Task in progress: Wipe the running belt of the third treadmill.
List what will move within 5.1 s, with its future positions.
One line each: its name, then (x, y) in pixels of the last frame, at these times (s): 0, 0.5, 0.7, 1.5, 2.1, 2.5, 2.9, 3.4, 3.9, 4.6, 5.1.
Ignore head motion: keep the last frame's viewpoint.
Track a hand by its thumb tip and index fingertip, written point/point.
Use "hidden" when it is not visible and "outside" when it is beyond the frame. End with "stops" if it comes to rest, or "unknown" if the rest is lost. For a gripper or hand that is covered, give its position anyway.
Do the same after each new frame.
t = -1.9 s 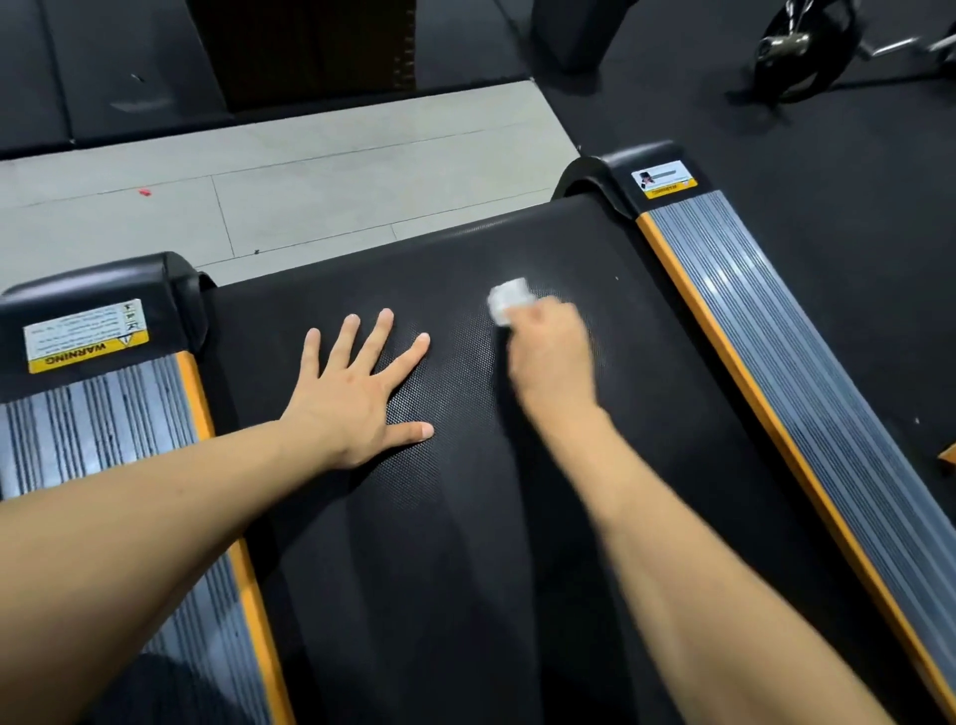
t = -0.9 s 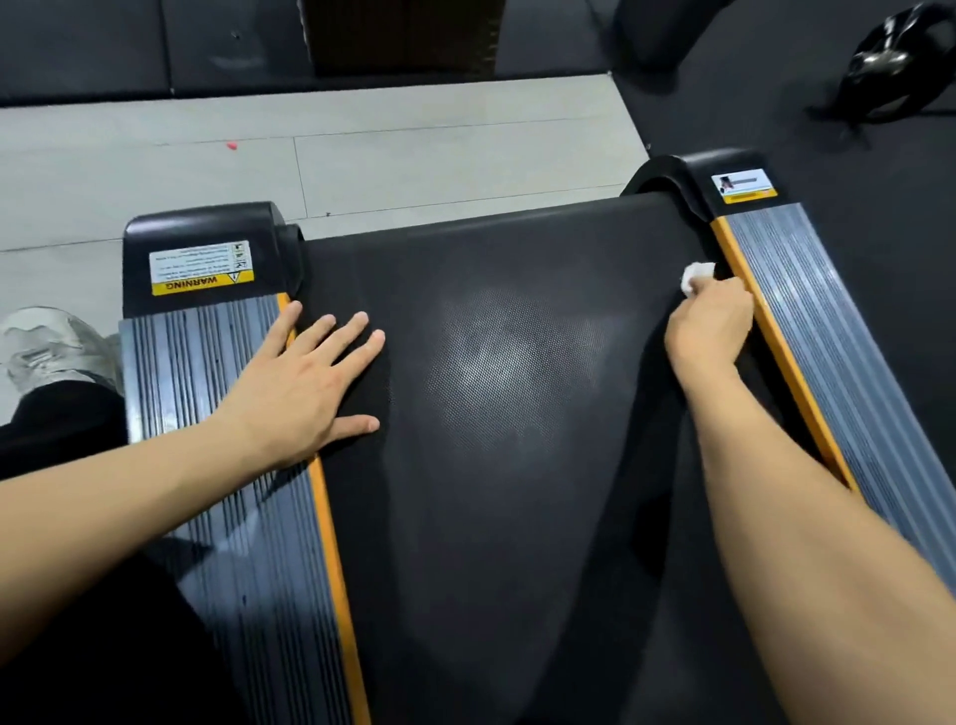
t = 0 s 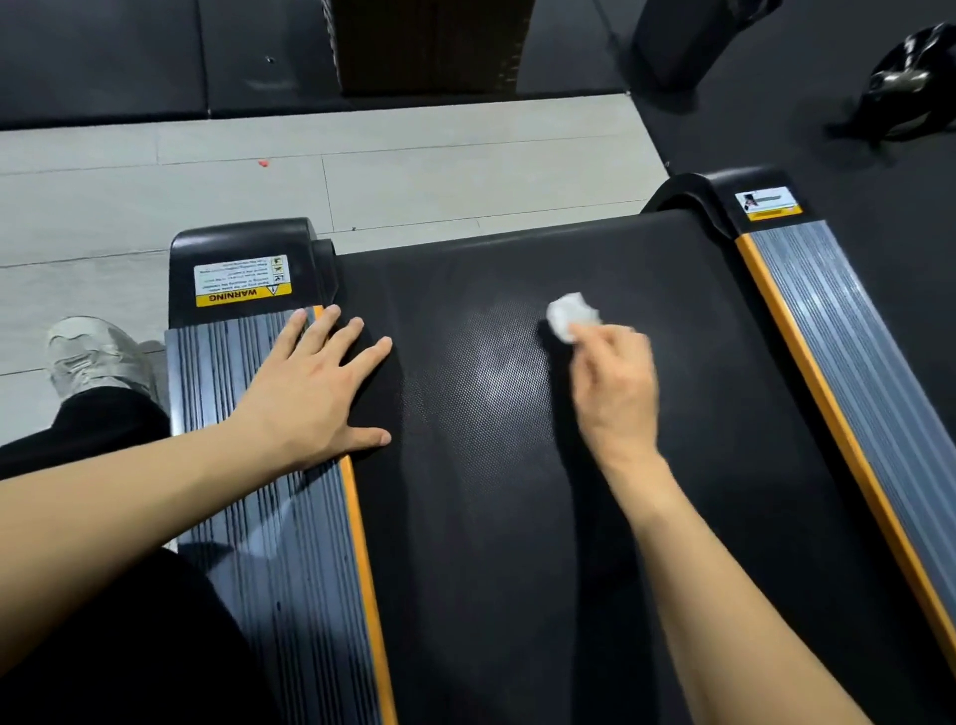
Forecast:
crumpled white wet wipe: (571, 315) (397, 207) (596, 305) (565, 246) (389, 392) (424, 193) (377, 263) (385, 300) (361, 431) (456, 229) (492, 222)
left hand: (399, 430)/(390, 325) (401, 429)/(390, 324) (400, 431)/(390, 328) (400, 425)/(389, 324) (395, 426)/(334, 299) (397, 425)/(335, 301) (396, 426)/(318, 293) (292, 351)/(278, 280) (289, 353)/(278, 287) (350, 376)/(360, 348) (373, 349)/(370, 341)
right hand: (603, 354)/(591, 337) (418, 234)/(403, 226) (601, 343)/(599, 323) (574, 268)/(568, 264) (424, 392)/(402, 388) (449, 200)/(433, 196) (414, 282)/(395, 277) (418, 330)/(398, 320) (388, 459)/(364, 454) (486, 252)/(462, 239) (522, 227)/(500, 227)

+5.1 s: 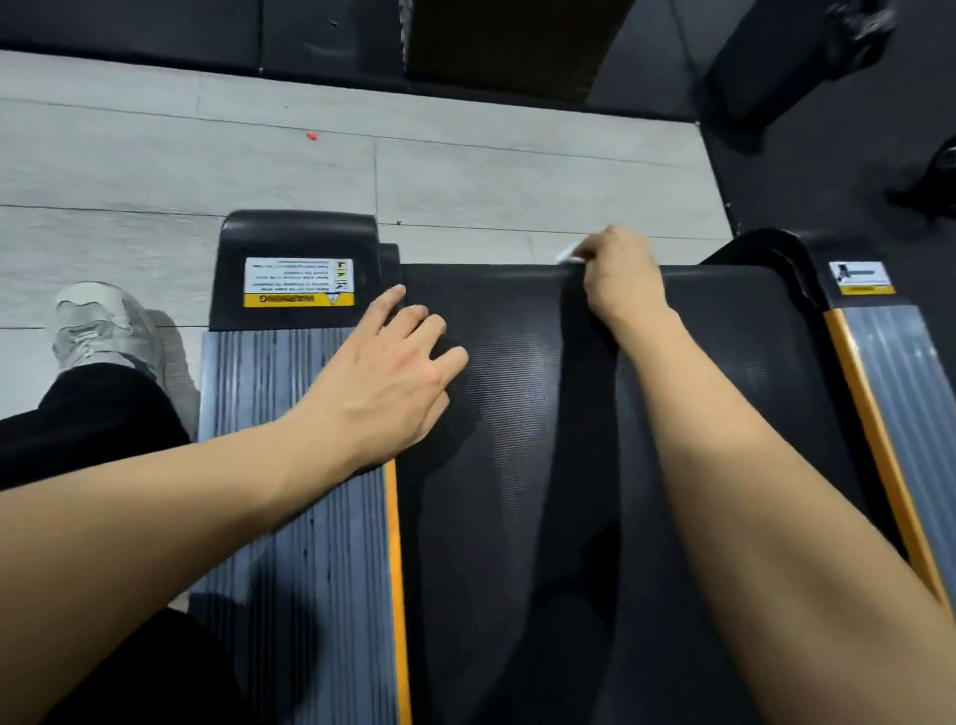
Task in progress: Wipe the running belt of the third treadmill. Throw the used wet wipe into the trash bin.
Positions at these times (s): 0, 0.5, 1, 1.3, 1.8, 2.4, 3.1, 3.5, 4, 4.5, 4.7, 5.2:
crumpled white wet wipe: (572, 253) (694, 254) (763, 257) (709, 291) (485, 352) (307, 314) outside hidden hidden hidden hidden hidden
left hand: (436, 384)/(430, 371) (550, 392)/(533, 319) (564, 405)/(538, 320) (569, 402)/(542, 315) (433, 443)/(434, 359) (113, 421)/(136, 335) outside unknown
right hand: (607, 264)/(578, 258) (720, 284)/(694, 275) (785, 292)/(765, 278) (727, 335)/(704, 316) (509, 401)/(480, 375) (348, 352)/(325, 300) outside unknown

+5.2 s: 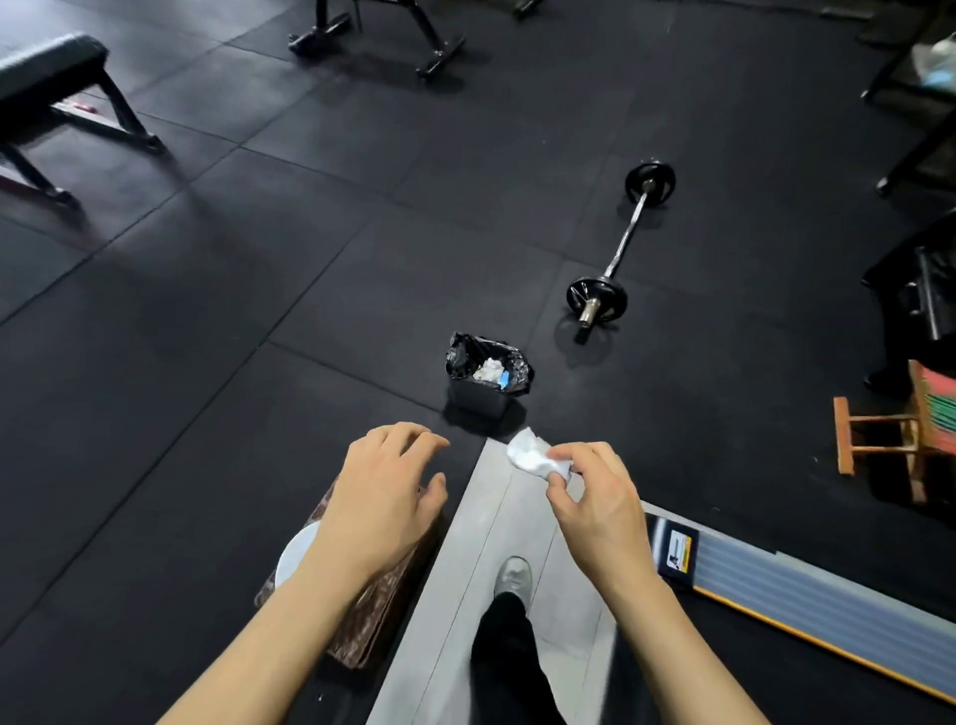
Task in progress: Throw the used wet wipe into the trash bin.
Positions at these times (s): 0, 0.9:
crumpled white wet wipe: (535, 454) (500, 342)
left hand: (436, 478)/(441, 455) (478, 366)/(479, 364)
right hand: (556, 476)/(548, 461) (507, 349)/(505, 340)

